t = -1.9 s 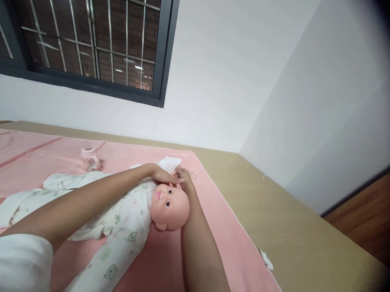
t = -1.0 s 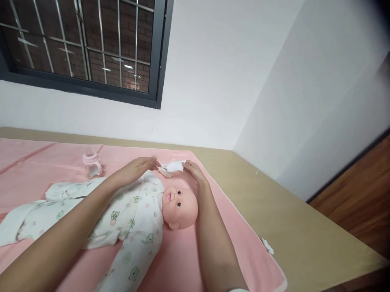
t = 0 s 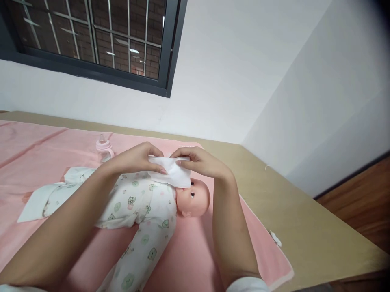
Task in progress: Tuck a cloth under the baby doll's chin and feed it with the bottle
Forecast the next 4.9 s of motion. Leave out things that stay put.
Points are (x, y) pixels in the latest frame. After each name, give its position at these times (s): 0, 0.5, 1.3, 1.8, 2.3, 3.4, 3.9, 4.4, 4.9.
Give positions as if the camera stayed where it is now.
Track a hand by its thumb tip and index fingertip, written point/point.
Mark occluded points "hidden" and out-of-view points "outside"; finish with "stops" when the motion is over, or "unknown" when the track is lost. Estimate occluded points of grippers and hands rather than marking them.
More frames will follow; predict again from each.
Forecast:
white cloth: (172, 171) (160, 178) (170, 194) (169, 192) (170, 190) (176, 190) (176, 188) (176, 185) (172, 194)
left hand: (167, 173)/(160, 171) (170, 173)/(164, 171) (180, 188)/(173, 191) (179, 187)/(174, 187) (177, 180)/(176, 183) (174, 180)/(181, 188) (174, 177)/(179, 185) (176, 176)/(181, 180) (175, 189)/(178, 187)
right hand: (177, 163)/(169, 163) (185, 150)/(181, 148) (187, 165)/(187, 163) stops

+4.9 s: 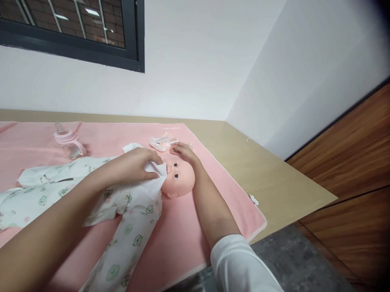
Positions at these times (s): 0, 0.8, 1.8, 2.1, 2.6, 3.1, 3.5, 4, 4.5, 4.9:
white cloth: (155, 178) (153, 180) (155, 173) (155, 171) (158, 179) (158, 174) (154, 168) (154, 182) (152, 182) (154, 174)
left hand: (156, 173)/(161, 171) (163, 171)/(157, 176) (159, 160)/(164, 161) (157, 159)/(164, 161) (162, 165)/(167, 169) (160, 162)/(165, 163) (156, 156)/(159, 156) (160, 170)/(163, 170) (158, 167)/(157, 172) (157, 162)/(161, 163)

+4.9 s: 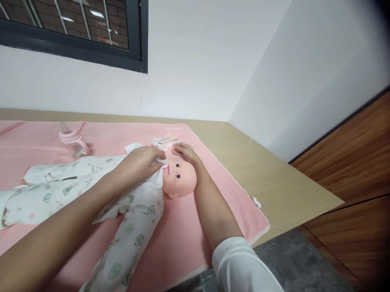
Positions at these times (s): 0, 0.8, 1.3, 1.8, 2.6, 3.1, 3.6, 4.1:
white cloth: (156, 174) (160, 183) (160, 174) (145, 143) (147, 145) (181, 150) (179, 146) (166, 138)
left hand: (159, 162)/(164, 163) (166, 167)/(170, 171) (164, 162)/(168, 164) (146, 134)/(149, 134) (144, 135)/(145, 136) (52, 115)/(53, 115) (53, 115)/(50, 119) (51, 114)/(44, 125)
right hand: (174, 147)/(174, 146) (175, 147)/(174, 146) (175, 148)/(174, 146) (156, 136)/(147, 124) (157, 136)/(155, 129) (190, 143)/(183, 141) (184, 140)/(181, 139) (173, 141)/(171, 133)

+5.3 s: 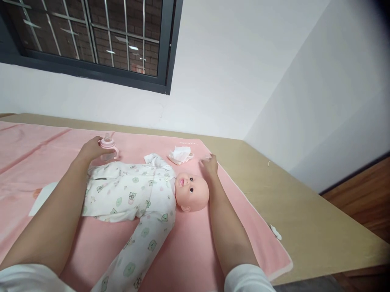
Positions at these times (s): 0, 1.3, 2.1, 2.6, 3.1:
baby bottle with pink handles: (108, 147) (165, 150) (204, 144) (215, 158) (215, 158)
clear bottle cap: hidden (169, 137) (211, 133) (218, 150) (218, 150)
left hand: (118, 147)/(106, 146) (163, 158)/(163, 132) (176, 165)/(176, 162) unknown

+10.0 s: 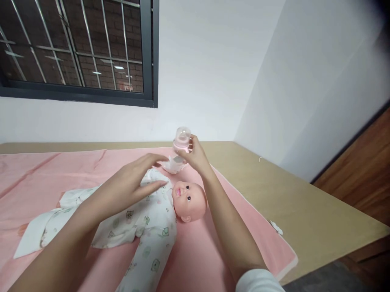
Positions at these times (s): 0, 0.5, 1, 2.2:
baby bottle with pink handles: (179, 153) (155, 160) (153, 163) (110, 164)
clear bottle cap: (183, 135) (156, 145) (160, 146) (203, 168)
left hand: (165, 178)/(168, 164) (157, 172)/(154, 152) (157, 170)/(153, 151) (113, 164)/(109, 159)
right hand: (175, 150)/(183, 135) (144, 167)/(155, 144) (150, 155)/(163, 131) (201, 166)/(209, 163)

